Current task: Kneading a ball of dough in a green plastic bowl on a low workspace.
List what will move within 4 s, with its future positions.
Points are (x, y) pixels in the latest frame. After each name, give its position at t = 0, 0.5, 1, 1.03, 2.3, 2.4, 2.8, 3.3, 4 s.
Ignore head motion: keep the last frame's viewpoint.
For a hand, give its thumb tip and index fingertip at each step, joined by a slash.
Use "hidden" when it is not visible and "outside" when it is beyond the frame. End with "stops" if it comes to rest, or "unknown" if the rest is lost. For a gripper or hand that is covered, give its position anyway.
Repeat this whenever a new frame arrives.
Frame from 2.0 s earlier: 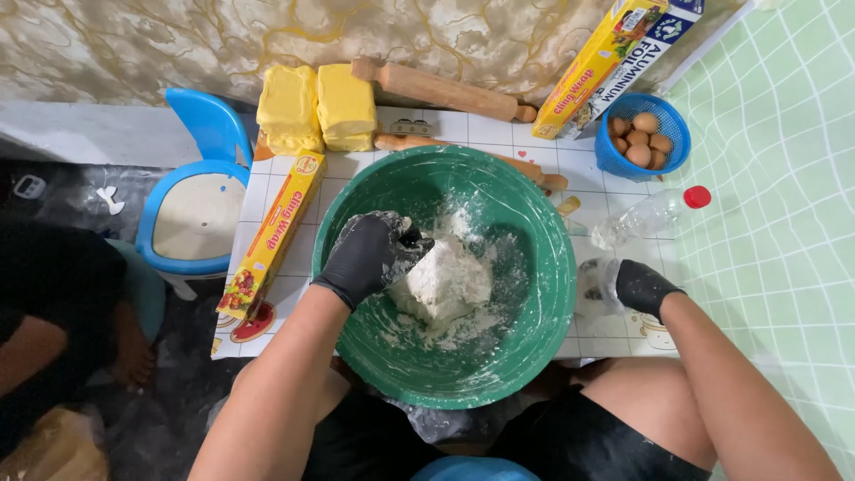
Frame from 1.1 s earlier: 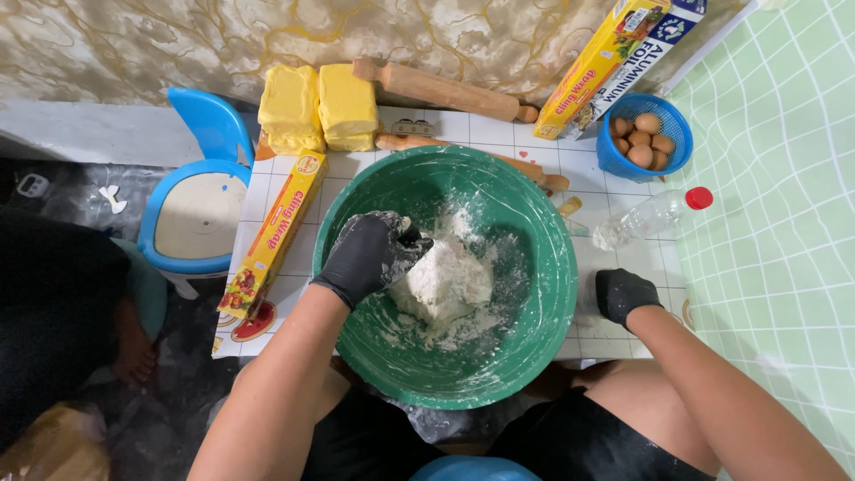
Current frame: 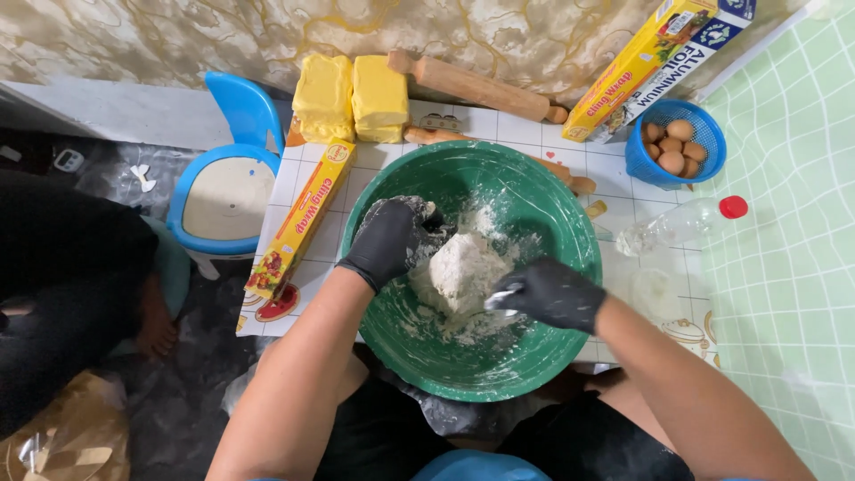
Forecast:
left hand: (419, 233)/(415, 231) (430, 205)/(421, 196) (403, 234)/(405, 241) (405, 235)/(407, 236) (412, 234)/(408, 234) (410, 236)/(408, 236) (412, 232)/(405, 231) (404, 239)/(409, 236) (410, 228)/(405, 224)
right hand: (491, 305)/(489, 303) (430, 218)/(432, 203) (615, 239)/(610, 235) (624, 244)/(621, 239) (608, 304)/(618, 297) (607, 304)/(619, 296) (631, 299)/(635, 303) (657, 283)/(657, 276) (441, 194)/(447, 190)

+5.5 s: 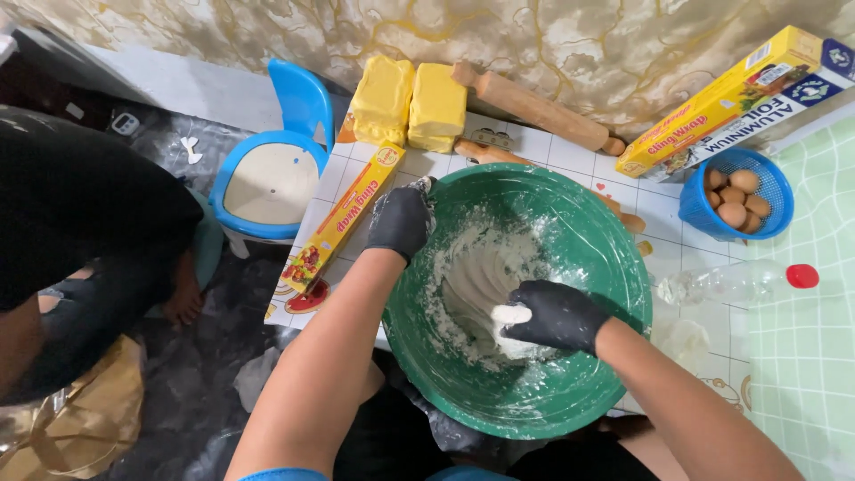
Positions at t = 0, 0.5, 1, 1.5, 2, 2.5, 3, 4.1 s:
ball of white dough: (512, 325) (477, 334) (477, 298) (510, 310) (505, 314) (504, 319) (497, 336) (473, 325)
green plastic bowl: (516, 299) (517, 300) (518, 297) (520, 302) (519, 309) (521, 307) (520, 309) (524, 314)
left hand: (427, 210)/(425, 197) (433, 209)/(431, 200) (432, 204)/(431, 199) (436, 205)/(435, 193) (442, 209)/(445, 195) (447, 210)/(451, 201) (441, 202)/(445, 195) (444, 212)/(441, 205)
right hand: (505, 334)/(511, 305) (478, 372)/(436, 320) (449, 257)/(456, 234) (515, 317)/(512, 290) (505, 274)/(512, 269) (492, 275)/(488, 268) (454, 306)/(446, 303) (449, 340)/(476, 280)

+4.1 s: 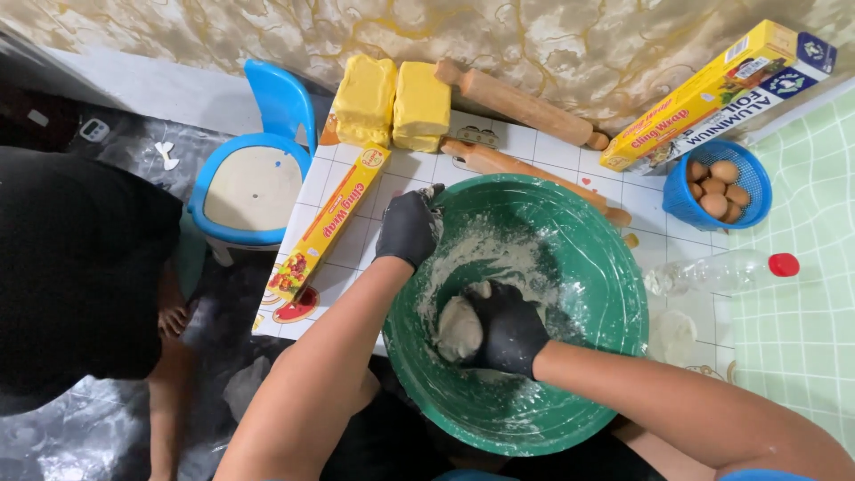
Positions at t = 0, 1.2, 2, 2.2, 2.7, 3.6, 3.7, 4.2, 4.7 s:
ball of white dough: (466, 327) (501, 337) (479, 317) (499, 310) (517, 353) (508, 302) (512, 312) (513, 344) (506, 340)
left hand: (432, 214)/(428, 207) (441, 209)/(442, 197) (439, 215)/(444, 200) (441, 216)/(447, 201) (444, 215)/(447, 202) (445, 213)/(444, 204) (444, 213)/(442, 205) (443, 215)/(448, 198) (442, 215)/(446, 197)
right hand: (442, 345)/(467, 282) (532, 370)/(521, 351) (451, 277)/(453, 266) (463, 274)/(468, 255) (516, 379)/(514, 322) (500, 266)/(509, 254) (490, 282)/(504, 265) (514, 376)/(533, 294) (502, 288)/(502, 292)

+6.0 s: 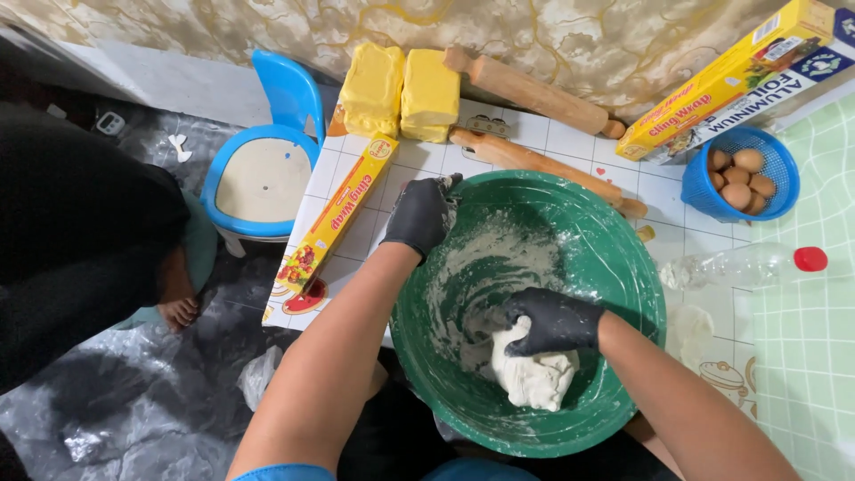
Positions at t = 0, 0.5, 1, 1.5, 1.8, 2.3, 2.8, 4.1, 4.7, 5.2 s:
ball of white dough: (534, 365) (508, 358) (480, 309) (517, 302) (522, 346) (508, 344) (478, 317) (505, 284) (501, 267) (501, 267)
right hand: (508, 357)/(511, 327) (496, 376)/(494, 360) (446, 280)/(461, 264) (512, 283)/(519, 248) (540, 370)/(541, 357) (536, 341)/(500, 327) (483, 318)/(463, 283) (529, 340)/(547, 332) (496, 291)/(504, 294) (531, 237)/(534, 224)

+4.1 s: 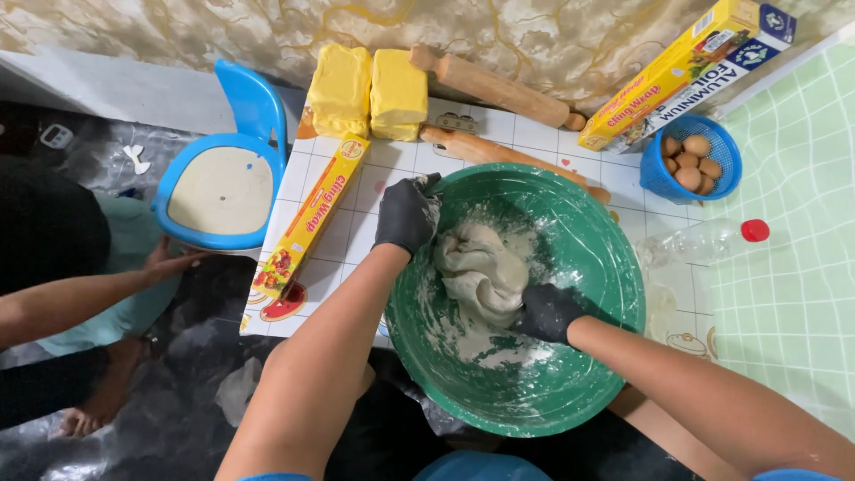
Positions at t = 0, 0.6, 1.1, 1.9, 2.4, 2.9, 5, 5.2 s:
ball of white dough: (482, 274) (477, 257) (477, 257) (469, 332) (512, 319) (472, 315) (519, 321) (537, 315)
right hand: (509, 326)/(526, 317) (474, 281)/(482, 284) (504, 225)/(506, 213) (452, 365)/(454, 348) (513, 358)/(525, 283) (447, 331)/(440, 276) (513, 356)/(517, 332) (538, 327)/(551, 264)

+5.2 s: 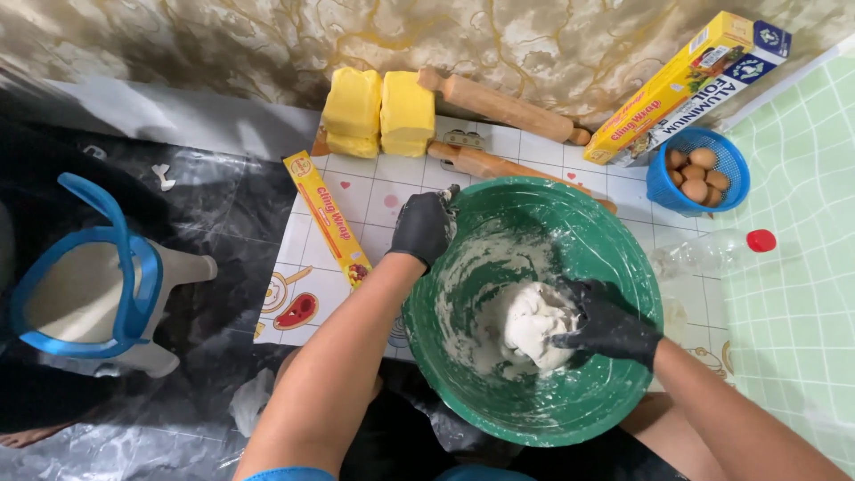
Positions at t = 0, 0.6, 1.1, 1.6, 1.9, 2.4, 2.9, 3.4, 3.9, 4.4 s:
right hand: (542, 337)/(555, 275) (501, 252)/(502, 240) (467, 275)/(450, 263) (480, 264)/(475, 259) (465, 275)/(452, 259) (464, 276)/(445, 256) (478, 260)/(469, 251) (474, 272)/(464, 258) (477, 266)/(463, 256) (475, 262)/(458, 246)

